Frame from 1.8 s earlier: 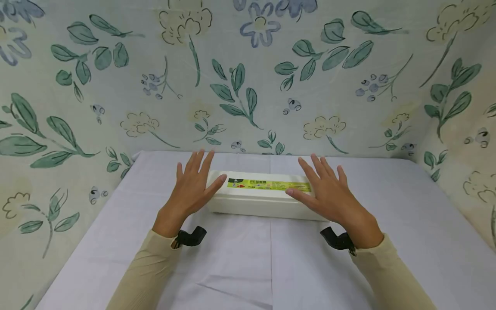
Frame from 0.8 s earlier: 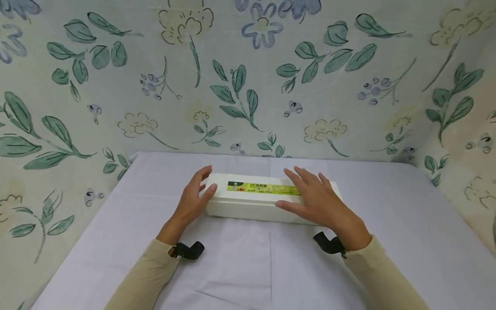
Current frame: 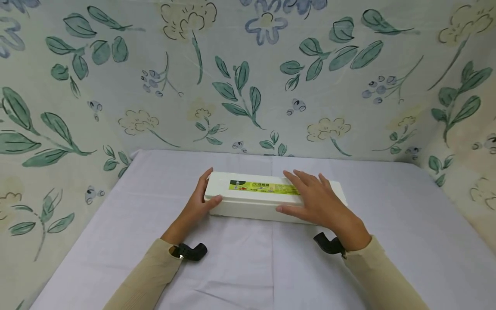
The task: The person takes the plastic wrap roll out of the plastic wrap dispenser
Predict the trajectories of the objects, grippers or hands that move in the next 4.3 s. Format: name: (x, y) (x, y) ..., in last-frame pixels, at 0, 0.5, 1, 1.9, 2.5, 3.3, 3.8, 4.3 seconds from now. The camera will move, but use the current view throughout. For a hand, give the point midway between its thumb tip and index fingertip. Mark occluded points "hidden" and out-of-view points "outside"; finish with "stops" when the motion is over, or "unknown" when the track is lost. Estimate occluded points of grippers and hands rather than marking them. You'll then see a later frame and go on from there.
left hand: (220, 182) (224, 189) stops

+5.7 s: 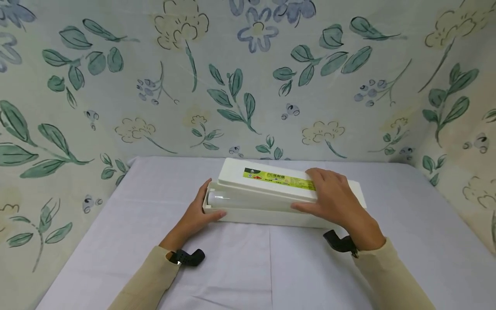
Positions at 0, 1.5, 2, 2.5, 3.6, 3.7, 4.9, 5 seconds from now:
white dispenser lid with green label: (290, 181) (311, 175) (318, 175) (321, 174) (340, 171) (341, 171) (357, 173) (357, 172)
right hand: (304, 191) (323, 181) (326, 180) (327, 179) (344, 177) (345, 177) (362, 176) (362, 177)

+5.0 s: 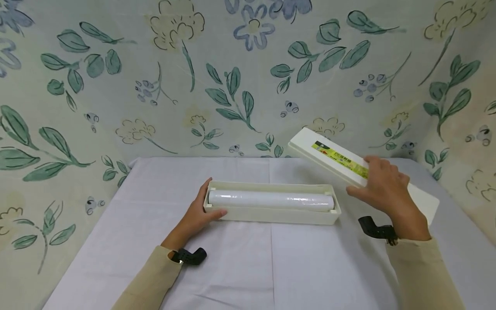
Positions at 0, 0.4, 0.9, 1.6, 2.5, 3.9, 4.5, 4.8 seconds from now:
white dispenser lid with green label: (357, 169) (360, 171) (364, 172) (369, 174) (379, 178) (387, 186) stops
right hand: (362, 173) (362, 174) (364, 172) (370, 179) (379, 182) (387, 190) stops

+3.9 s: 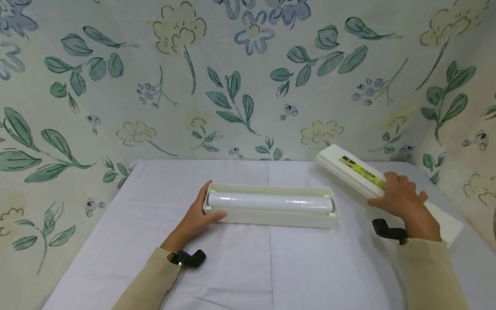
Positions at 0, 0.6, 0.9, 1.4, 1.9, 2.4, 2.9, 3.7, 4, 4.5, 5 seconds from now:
white dispenser lid with green label: (385, 188) (388, 190) (388, 190) (390, 190) (389, 190) (392, 193) (393, 194) (392, 196) stops
right hand: (385, 192) (386, 194) (387, 194) (389, 194) (389, 196) (390, 197) (392, 199) (393, 201) (393, 201) (391, 202) (389, 204)

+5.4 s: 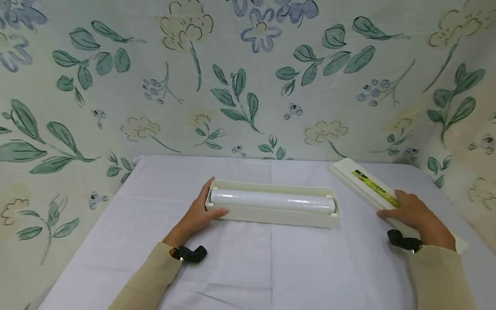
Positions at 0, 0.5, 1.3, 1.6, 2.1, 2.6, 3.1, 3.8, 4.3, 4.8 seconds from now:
right hand: (394, 204) (394, 204) (390, 197) (385, 191) (375, 186) (366, 184) (356, 183) (350, 184) (343, 185) (338, 186)

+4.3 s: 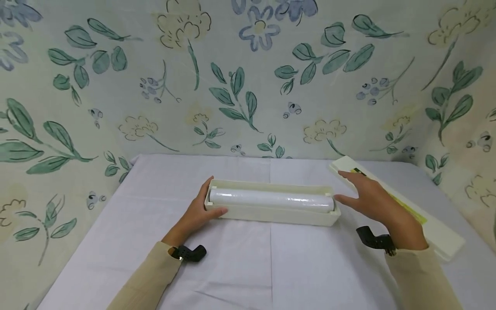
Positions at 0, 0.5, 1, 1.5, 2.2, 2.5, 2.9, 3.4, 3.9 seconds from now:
right hand: (341, 185) (336, 186) (329, 189) (323, 194) (315, 200) (314, 200) (312, 200) (309, 201) (306, 204)

